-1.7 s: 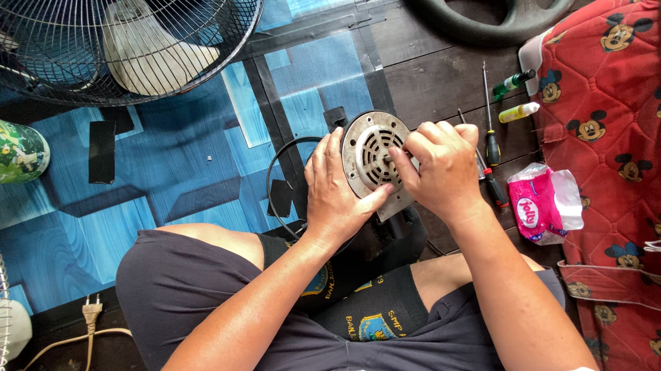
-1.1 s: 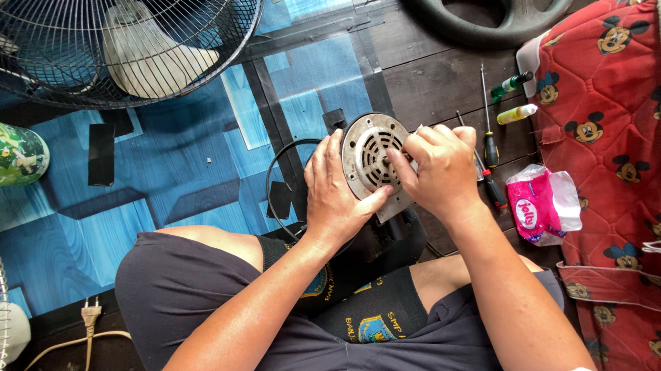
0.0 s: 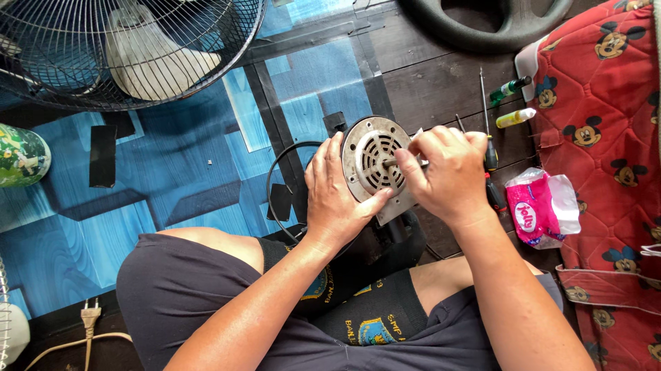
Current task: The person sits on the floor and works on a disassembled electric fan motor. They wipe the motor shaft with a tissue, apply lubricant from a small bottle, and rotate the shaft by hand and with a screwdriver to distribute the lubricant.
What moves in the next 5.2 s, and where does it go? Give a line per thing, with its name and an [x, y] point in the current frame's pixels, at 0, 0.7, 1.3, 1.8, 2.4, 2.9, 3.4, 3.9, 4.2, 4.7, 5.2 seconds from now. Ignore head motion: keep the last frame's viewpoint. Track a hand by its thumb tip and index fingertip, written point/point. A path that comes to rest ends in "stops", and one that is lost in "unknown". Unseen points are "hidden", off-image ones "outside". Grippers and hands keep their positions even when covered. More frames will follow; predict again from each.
round metal fan motor: [379, 162] [378, 160] [379, 161] [379, 161] [379, 159] [380, 159] [382, 158] [382, 157] [383, 158] [374, 162] [341, 159]
left hand: [390, 192]/[335, 133] [389, 192]/[335, 134] [389, 193]/[335, 134] [390, 194]/[336, 135] [388, 191]/[334, 133] [388, 191]/[335, 132] [390, 193]/[337, 133] [390, 193]/[338, 132] [390, 193]/[338, 132] [379, 192]/[329, 126] [342, 187]/[289, 122]
right hand: [396, 152]/[412, 157] [392, 161]/[405, 158] [392, 175]/[401, 150] [414, 170]/[408, 146] [391, 158]/[404, 157] [388, 162]/[405, 155] [390, 163]/[414, 157] [394, 162]/[413, 159] [393, 162]/[414, 160] [430, 135]/[433, 127] [406, 147]/[408, 136]

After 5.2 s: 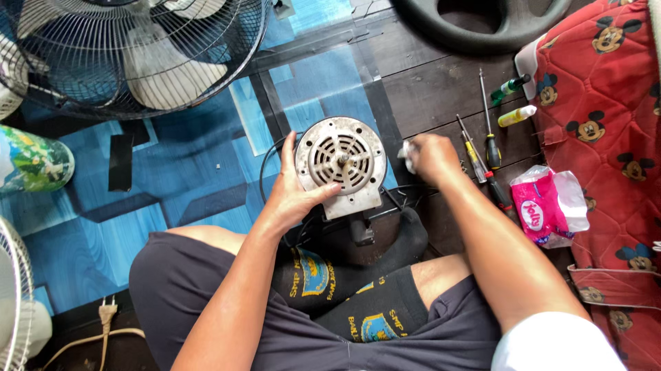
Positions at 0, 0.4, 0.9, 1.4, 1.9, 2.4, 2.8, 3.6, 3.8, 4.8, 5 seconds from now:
round metal fan motor: [341, 161] [354, 156] [354, 156] [354, 156] [354, 156] [354, 156] [345, 156] [345, 155] [346, 157] [346, 153] [344, 158]
crumpled white tissue: [409, 155] [433, 239] [418, 281] [400, 256] [428, 264] [370, 171] [350, 164] [353, 155] [335, 138] [302, 164] [299, 132]
left hand: [341, 187]/[290, 126] [387, 252]/[381, 209] [384, 250]/[382, 237] [374, 225]/[370, 219] [372, 238]/[384, 232] [329, 197]/[298, 165] [332, 198]/[292, 158] [333, 199]/[293, 158] [334, 200]/[295, 157] [332, 198]/[292, 158] [334, 200]/[296, 163]
right hand: [406, 150]/[407, 140] [437, 211]/[416, 202] [426, 283]/[395, 228] [420, 290]/[398, 244] [411, 246]/[412, 230] [372, 166]/[376, 149] [357, 161]/[361, 152] [363, 146]/[365, 138] [346, 132]/[345, 122] [327, 179]/[321, 172] [326, 146]/[321, 141]

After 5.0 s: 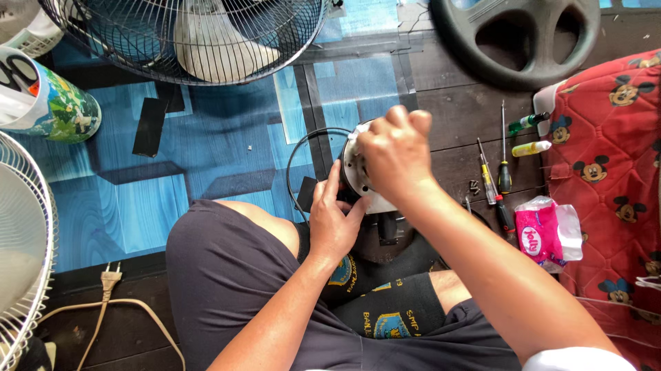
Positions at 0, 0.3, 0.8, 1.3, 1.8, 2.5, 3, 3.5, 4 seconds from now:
round metal fan motor: [380, 163] [386, 157] [383, 158] [384, 164] [384, 164] [386, 163] [391, 163] [407, 163] [407, 163]
crumpled white tissue: [362, 131] [349, 165] [418, 162] [405, 119] [408, 169] [424, 178] [488, 154] [479, 178] [479, 178]
left hand: [368, 201]/[336, 161] [367, 204]/[340, 167] [373, 214]/[336, 166] [372, 213]/[333, 164] [373, 213]/[334, 164] [366, 207]/[325, 166] [370, 207]/[336, 161] [326, 174]/[325, 154] [317, 197]/[389, 197]
right hand: [374, 148]/[370, 143] [358, 179]/[356, 172] [421, 176]/[424, 173] [402, 127]/[406, 119] [407, 172]/[412, 165] [426, 177]/[418, 171] [477, 150]/[478, 150] [474, 147]/[487, 156] [454, 221]/[474, 204]

